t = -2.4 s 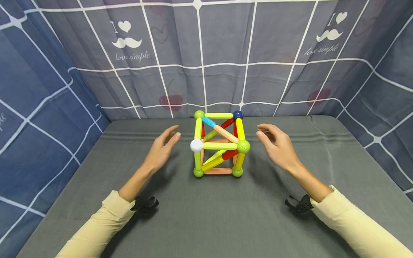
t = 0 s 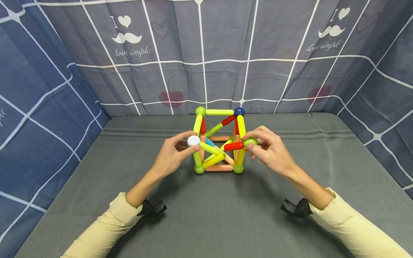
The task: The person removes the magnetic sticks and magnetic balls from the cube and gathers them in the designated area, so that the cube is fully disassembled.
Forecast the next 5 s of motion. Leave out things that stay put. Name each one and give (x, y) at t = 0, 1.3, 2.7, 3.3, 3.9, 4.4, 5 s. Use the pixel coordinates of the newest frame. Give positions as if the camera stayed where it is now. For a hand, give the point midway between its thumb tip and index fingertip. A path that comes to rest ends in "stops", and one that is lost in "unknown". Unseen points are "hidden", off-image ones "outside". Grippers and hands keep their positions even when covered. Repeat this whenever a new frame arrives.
green magnetic ball: (250, 144) (281, 142) (275, 170) (275, 171) (268, 143) (261, 137) (261, 137)
short red magnetic stick: (234, 146) (264, 141) (267, 163) (269, 162) (270, 166) stops
right hand: (244, 144) (277, 141) (268, 175) (270, 178) (265, 143) (259, 136) (256, 125)

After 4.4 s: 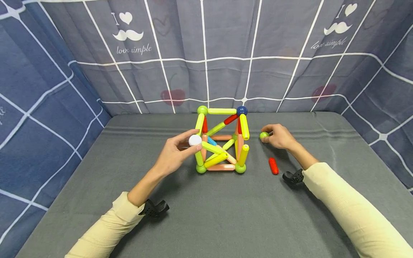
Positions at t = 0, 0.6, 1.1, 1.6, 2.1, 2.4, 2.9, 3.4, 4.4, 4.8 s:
long yellow magnetic stick: (245, 127) (245, 127) (243, 127) (245, 128) (247, 129) (253, 132) (267, 159) (279, 190) (283, 196) (283, 197)
right hand: (262, 135) (259, 124) (242, 122) (242, 123) (244, 123) (251, 123) (264, 151) (272, 182) (274, 185) (260, 165)

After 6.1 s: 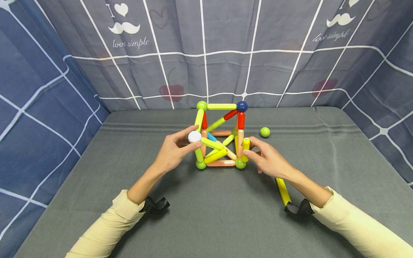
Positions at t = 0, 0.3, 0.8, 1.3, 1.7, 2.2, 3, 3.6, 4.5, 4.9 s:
long yellow magnetic stick: (245, 150) (250, 151) (252, 153) (260, 158) (274, 165) (291, 183) (291, 191) stops
right hand: (242, 152) (246, 153) (247, 154) (257, 150) (269, 158) (284, 174) (285, 181) (254, 160) (224, 157) (224, 157)

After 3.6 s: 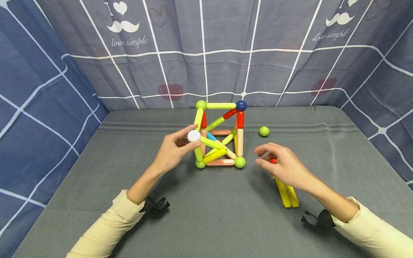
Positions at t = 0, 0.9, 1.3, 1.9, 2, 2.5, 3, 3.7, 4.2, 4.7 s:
long yellow magnetic stick: (215, 156) (216, 158) (218, 157) (219, 158) (220, 157) (241, 150) (260, 152) (285, 169) (292, 177) (297, 187)
right hand: (254, 160) (223, 157) (223, 156) (222, 159) (223, 157) (245, 143) (262, 140) (281, 158) (288, 166) (290, 175)

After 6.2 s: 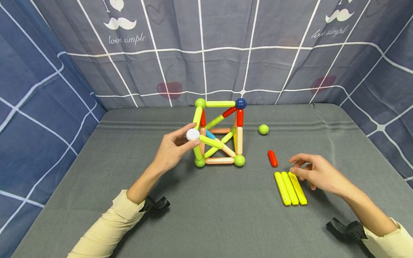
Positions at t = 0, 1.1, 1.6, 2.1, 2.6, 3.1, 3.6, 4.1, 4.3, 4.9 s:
long lime-green magnetic stick: (211, 142) (211, 142) (209, 146) (209, 152) (217, 151) (227, 153) (250, 159) (279, 161) (292, 165) (304, 179)
right hand: (290, 168) (207, 146) (204, 150) (203, 151) (209, 145) (218, 147) (243, 154) (272, 155) (283, 158) (296, 171)

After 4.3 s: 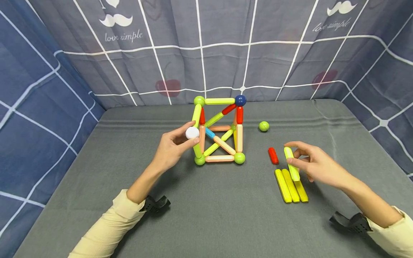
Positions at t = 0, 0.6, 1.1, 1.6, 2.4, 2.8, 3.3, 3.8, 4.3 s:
long lime-green magnetic stick: (292, 164) (305, 179) (304, 185) (308, 193) stops
right hand: (284, 155) (297, 168) (297, 173) (296, 164) (243, 115) (239, 112) (239, 112) (241, 111) (242, 112)

